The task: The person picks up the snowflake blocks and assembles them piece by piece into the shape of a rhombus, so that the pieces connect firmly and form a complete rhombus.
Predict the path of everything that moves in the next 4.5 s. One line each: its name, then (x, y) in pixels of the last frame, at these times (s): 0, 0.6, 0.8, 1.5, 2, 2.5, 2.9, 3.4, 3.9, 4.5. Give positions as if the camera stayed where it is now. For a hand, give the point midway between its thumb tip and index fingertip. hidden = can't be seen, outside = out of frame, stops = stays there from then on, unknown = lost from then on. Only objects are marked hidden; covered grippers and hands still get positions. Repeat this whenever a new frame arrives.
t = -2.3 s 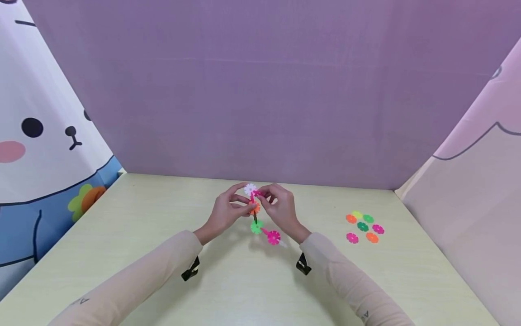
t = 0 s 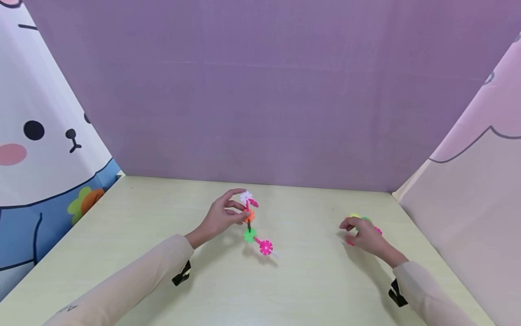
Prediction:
pink snowflake block: (350, 241) (351, 239) (351, 238) (352, 238) (335, 228) (309, 221) (287, 216) (269, 214) (265, 212) (265, 212)
right hand: (342, 233) (349, 242) (350, 241) (351, 237) (335, 227) (309, 220) (288, 214) (270, 210) stops

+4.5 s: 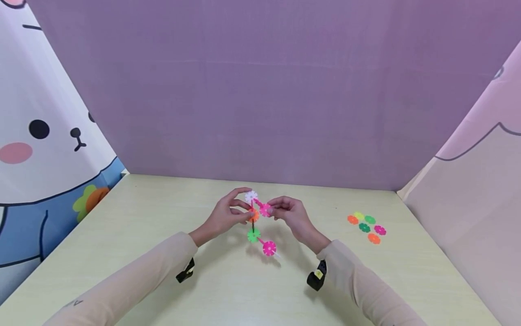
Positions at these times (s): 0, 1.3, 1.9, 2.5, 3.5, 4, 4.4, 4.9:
right hand: (268, 207) (264, 207) (262, 208) (262, 209) (292, 212) (328, 215) (348, 217) (352, 220)

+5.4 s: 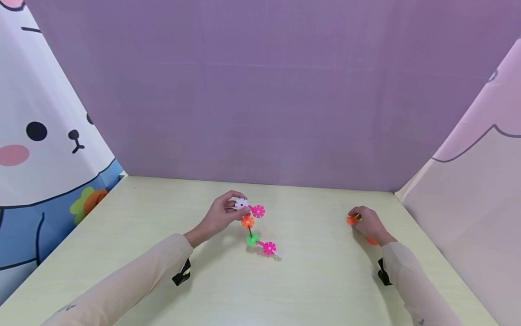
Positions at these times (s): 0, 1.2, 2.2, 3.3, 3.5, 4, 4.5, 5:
orange snowflake block: (352, 220) (335, 217) (283, 221) (265, 219) stops
right hand: (349, 221) (337, 217) (286, 221) (267, 219) stops

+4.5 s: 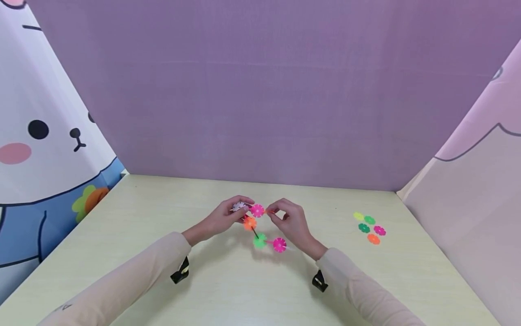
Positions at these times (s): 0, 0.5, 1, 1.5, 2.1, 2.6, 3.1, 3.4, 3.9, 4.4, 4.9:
right hand: (265, 214) (265, 213) (263, 214) (261, 217) (260, 216) (259, 219) (278, 219) (301, 219) (338, 223) (358, 227) (362, 232)

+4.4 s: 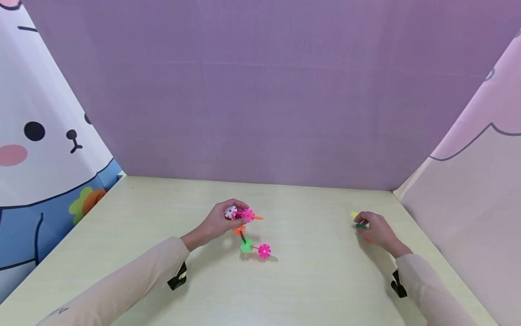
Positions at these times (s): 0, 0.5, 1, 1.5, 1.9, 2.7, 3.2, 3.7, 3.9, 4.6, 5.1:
dark green snowflake block: (361, 226) (361, 227) (362, 227) (362, 228) (350, 222) (299, 224) (276, 220) (270, 219) (269, 219) stops
right hand: (355, 226) (359, 231) (360, 230) (363, 227) (351, 220) (300, 222) (277, 217) (270, 216) (270, 216) (267, 217) (265, 218)

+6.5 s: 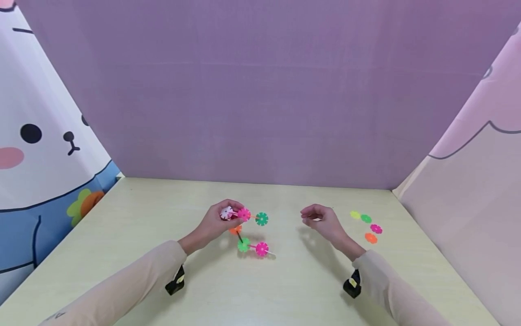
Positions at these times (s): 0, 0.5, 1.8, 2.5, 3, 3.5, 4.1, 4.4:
orange snowflake block: (371, 238) hidden (371, 237) (361, 232) (330, 225) (301, 225) (275, 225) (270, 223)
right hand: (301, 217) (338, 221) (370, 238) (360, 230) (332, 225) (303, 227) (277, 226) (271, 225)

